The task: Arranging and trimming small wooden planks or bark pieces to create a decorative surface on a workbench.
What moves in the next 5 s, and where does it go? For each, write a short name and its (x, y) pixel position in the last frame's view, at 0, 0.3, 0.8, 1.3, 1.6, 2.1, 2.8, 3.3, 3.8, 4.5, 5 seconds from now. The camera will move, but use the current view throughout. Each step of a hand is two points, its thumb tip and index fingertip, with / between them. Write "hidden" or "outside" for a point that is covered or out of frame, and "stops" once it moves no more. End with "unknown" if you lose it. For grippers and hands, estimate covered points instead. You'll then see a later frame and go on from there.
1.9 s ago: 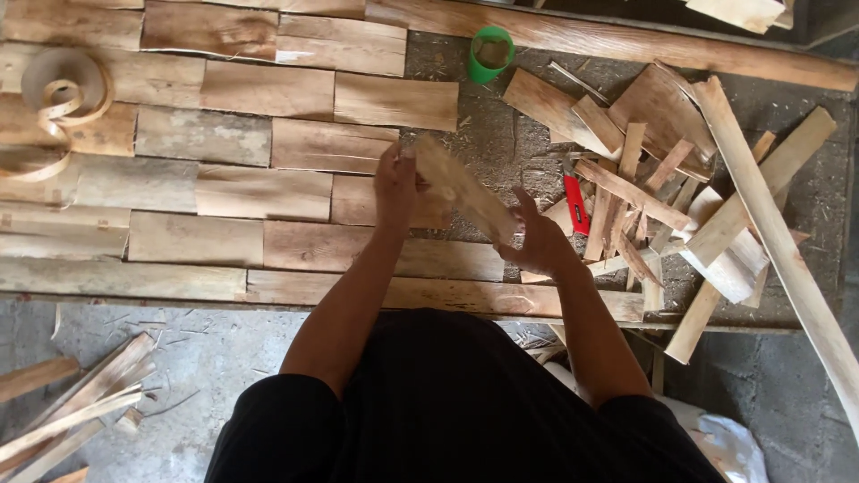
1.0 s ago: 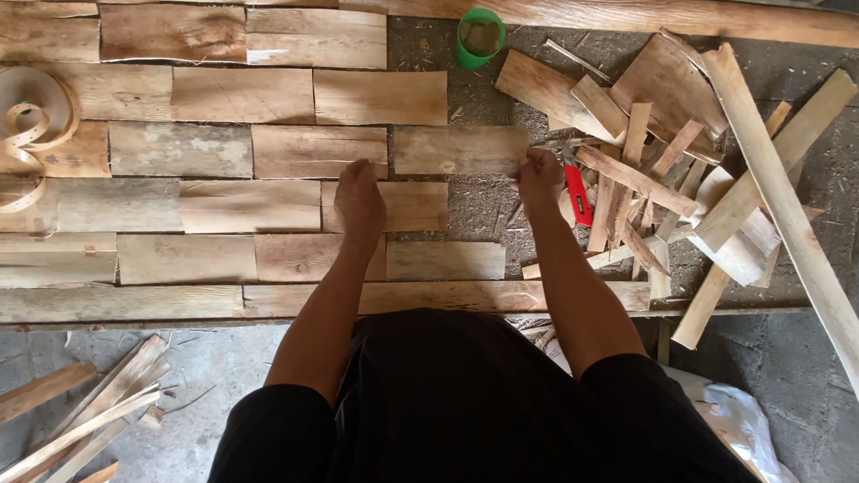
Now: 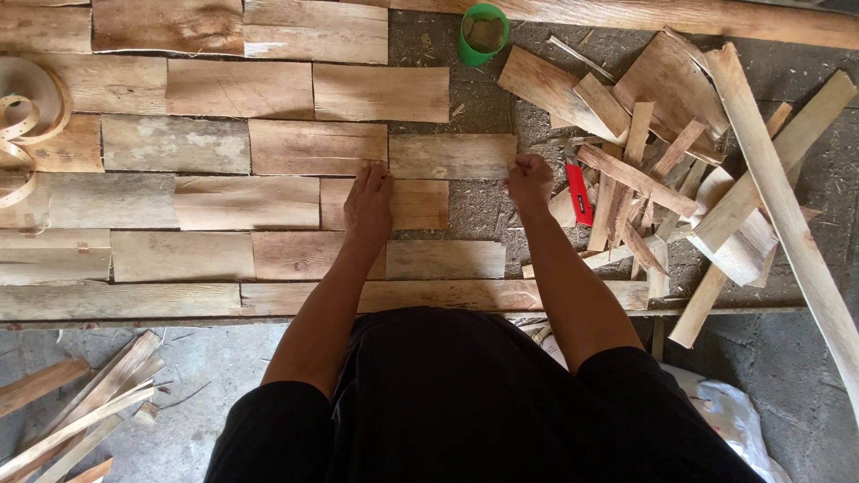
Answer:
crossed pair of thin wood strips: (631, 176) (631, 176) (631, 176) (631, 176) (631, 176) (631, 176) (684, 153) (788, 193) (838, 221) stops
narrow reddish wood scrap: (642, 248) (642, 248) (642, 248) (642, 248) (642, 248) (642, 248) (642, 248) (642, 248) (648, 242) (734, 231) (724, 293)
flat tan wood strip: (603, 209) (603, 209) (603, 209) (603, 209) (603, 209) (603, 209) (603, 209) (603, 209) (603, 209) (603, 209) (674, 191)
left hand: (380, 195)/(389, 175) (380, 195)/(388, 177) (378, 199)/(388, 177) (397, 234)/(399, 215) (429, 275)/(434, 257) (443, 290)/(446, 271) stops
right hand: (511, 163)/(514, 159) (509, 165)/(514, 161) (506, 165)/(516, 159) (517, 222)/(519, 217) (555, 253)/(556, 246) (587, 234)/(627, 222) (661, 215)/(645, 225) (714, 214)/(732, 211) (616, 237)/(632, 224) (700, 249)/(724, 247) (654, 222)/(679, 216)

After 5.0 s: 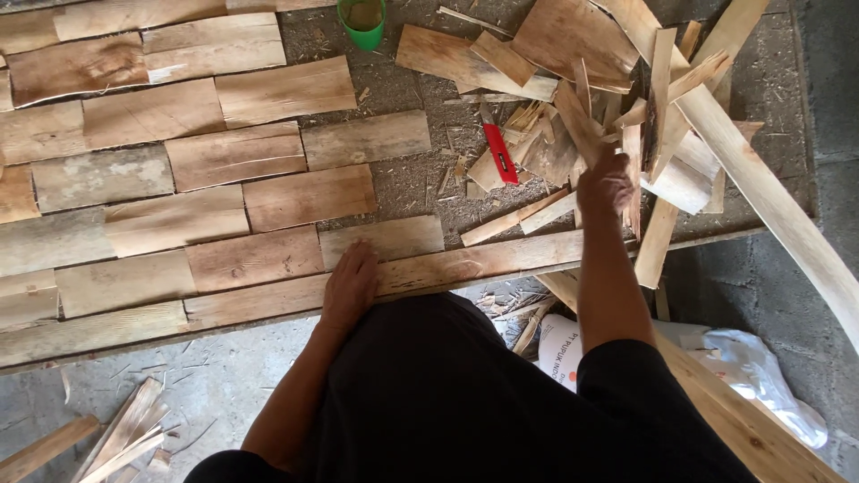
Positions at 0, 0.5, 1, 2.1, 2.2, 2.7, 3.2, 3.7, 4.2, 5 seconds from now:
mottled olive-brown veneer plank: (553, 150) (553, 150) (569, 126) (682, 132) (664, 130) (459, 132) (360, 151) (250, 140) (222, 149) (252, 116)
green plastic cup: (362, 21) (362, 21) (362, 21) (362, 21) (362, 21) (362, 21) (362, 21) (362, 21) (360, 16) (458, 122)
flat tan wood strip: (581, 126) (639, 131) (652, 156) stops
left hand: (378, 276)/(374, 254) (379, 275)/(373, 254) (379, 275)/(374, 256) (378, 265)/(376, 240) (381, 261)/(379, 237) (427, 220)/(423, 210) (374, 205)/(376, 196) (296, 193)/(296, 182) (268, 204)/(265, 194) (304, 177)/(301, 171)
right hand: (594, 169)/(618, 158) (646, 180)/(688, 161) (543, 173)/(559, 135) (708, 213)/(760, 181) (682, 206)/(749, 181) (510, 194)/(516, 193) (439, 193)/(438, 187) (397, 101)/(404, 64) (357, 44)/outside (449, 134)/(467, 89)

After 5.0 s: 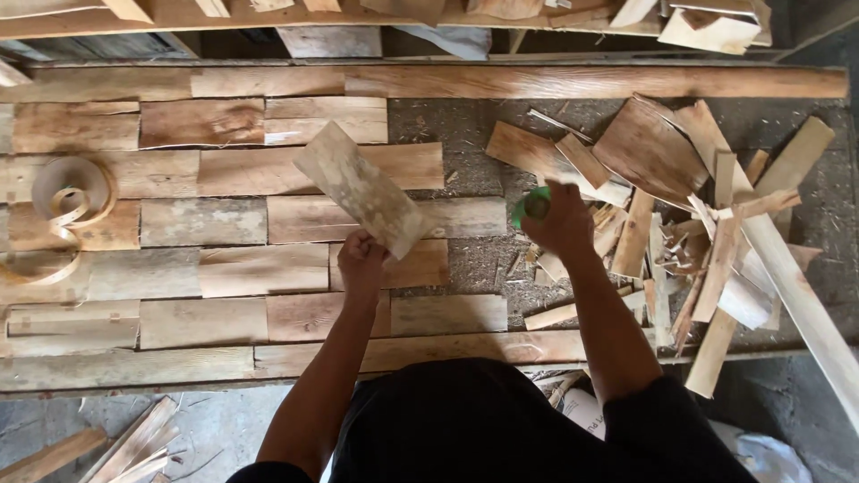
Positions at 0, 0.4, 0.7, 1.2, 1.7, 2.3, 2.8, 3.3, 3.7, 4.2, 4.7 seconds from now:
mottled olive-brown veneer plank: (360, 189) (379, 186) (381, 190) (407, 192) (446, 148) (455, 122) (452, 124) stops
green plastic cup: (534, 208) (537, 254) stops
wide angular veneer offcut: (544, 158) (544, 158) (544, 158) (544, 158) (544, 158) (544, 158) (544, 158) (544, 158) (548, 158) (554, 162) (564, 161)
left hand: (381, 239)/(379, 232) (406, 231)/(400, 229) (410, 233)/(403, 233) (430, 221)/(431, 211) (387, 197)/(388, 190) (387, 179)/(390, 147) (388, 178)/(393, 148) (388, 174)/(391, 141) stops
right hand: (524, 217)/(547, 180) (528, 266)/(547, 230) (519, 265)/(543, 225) (491, 213)/(468, 224) (505, 162)/(508, 152) (507, 128)/(511, 122) (502, 130)/(506, 124) (498, 127)/(504, 125) (485, 140)/(507, 120) (486, 148)/(512, 117) (484, 142)/(509, 110)

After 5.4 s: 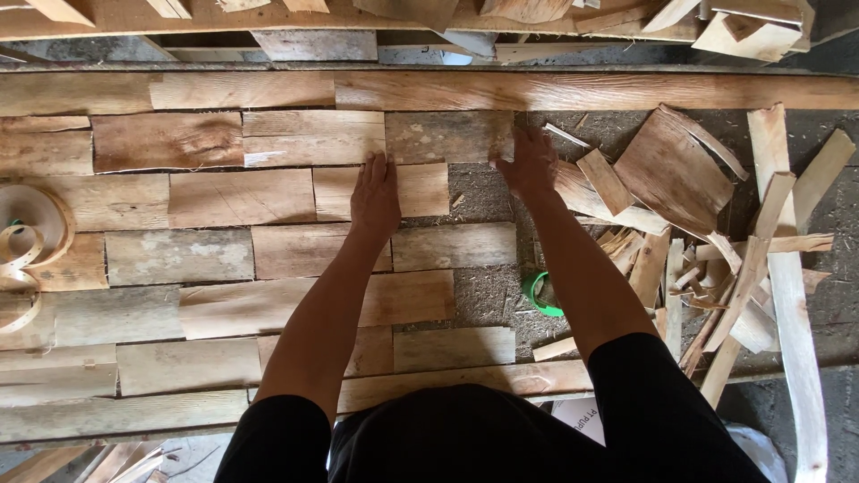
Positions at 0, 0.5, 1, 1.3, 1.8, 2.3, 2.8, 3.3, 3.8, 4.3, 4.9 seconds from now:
left hand: (386, 190)/(388, 154) (390, 190)/(384, 158) (395, 256)/(385, 222) (390, 285)/(377, 254) (378, 268)/(348, 236) (368, 243)/(335, 216) (369, 242)/(336, 216) (367, 259)/(334, 232) (404, 368)/(391, 334) (444, 381)/(423, 345) (461, 398)/(452, 368)
right hand: (489, 162)/(516, 125) (504, 168)/(525, 134) (472, 212)/(473, 170) (469, 209)/(471, 169) (465, 197)/(463, 174) (460, 194)/(452, 186) (458, 199)/(452, 191) (464, 211)/(462, 194) (482, 346)/(475, 328) (505, 355)/(504, 334) (574, 353)/(575, 338)

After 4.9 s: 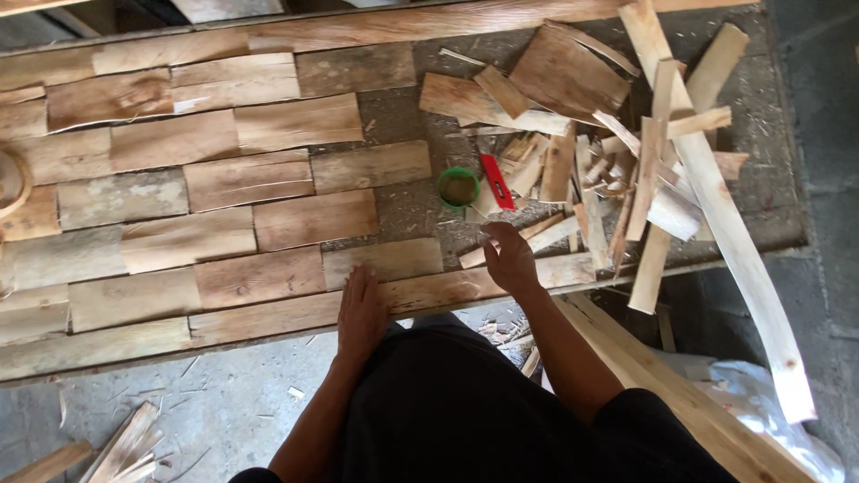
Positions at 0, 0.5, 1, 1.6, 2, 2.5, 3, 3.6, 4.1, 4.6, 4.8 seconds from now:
long pale wood strip: (719, 208) (719, 208) (719, 208) (719, 208) (695, 223) (699, 227) (748, 211) (767, 185) (723, 172) (728, 199) (728, 199)
left hand: (389, 303)/(373, 272) (393, 328)/(394, 301) (392, 354)/(395, 327) (460, 323)/(465, 298) (477, 314)/(485, 291) (485, 308)/(487, 291) (495, 304)/(491, 291) (496, 296)/(490, 283) stops
right hand: (486, 242)/(484, 228) (501, 284)/(503, 271) (541, 314)/(541, 306) (693, 268)/(721, 253) (698, 261)/(733, 240) (717, 247)/(726, 243) (764, 205)/(766, 202) (768, 173)/(770, 170) (705, 180)/(725, 151) (658, 165)/(658, 156) (700, 178)/(720, 162)

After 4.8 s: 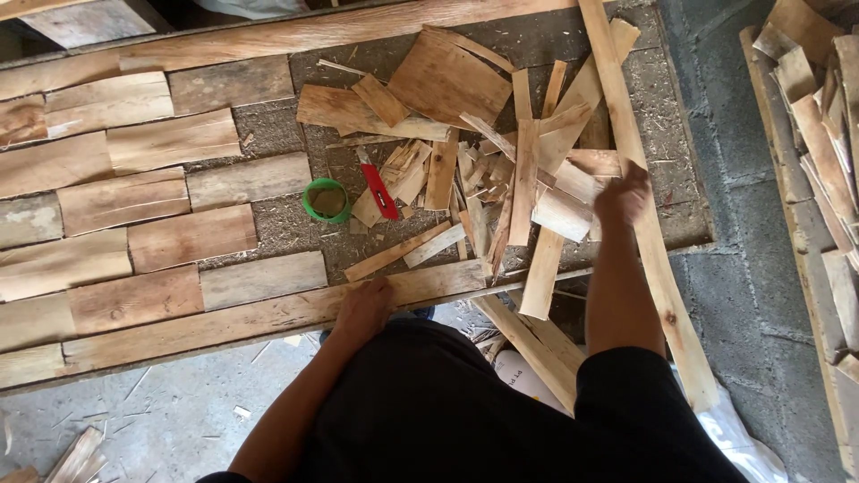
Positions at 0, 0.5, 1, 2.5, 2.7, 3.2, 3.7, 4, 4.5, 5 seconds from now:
red utility knife: (378, 190) (378, 190) (378, 190) (378, 190) (378, 190) (378, 180) (384, 170) (424, 169) (397, 223) (356, 189)
long pale wood strip: (640, 199) (639, 200) (654, 203) (524, 184) stops
left hand: (394, 308)/(387, 297) (393, 309)/(384, 298) (393, 312)/(385, 297) (285, 356)/(277, 324) (257, 365)/(246, 332) (252, 363)/(238, 333) (246, 361)/(223, 335) (199, 357)/(179, 336) (62, 366)/(52, 351) (45, 377)/(36, 358)
right hand: (613, 178)/(631, 161) (630, 238)/(669, 221) (636, 240)/(675, 225) (324, 268)/(319, 258) (353, 256)/(355, 245) (381, 213)/(385, 189) (383, 184)/(391, 163) (423, 181)/(430, 181) (383, 219)/(398, 227) (334, 202)/(376, 180)

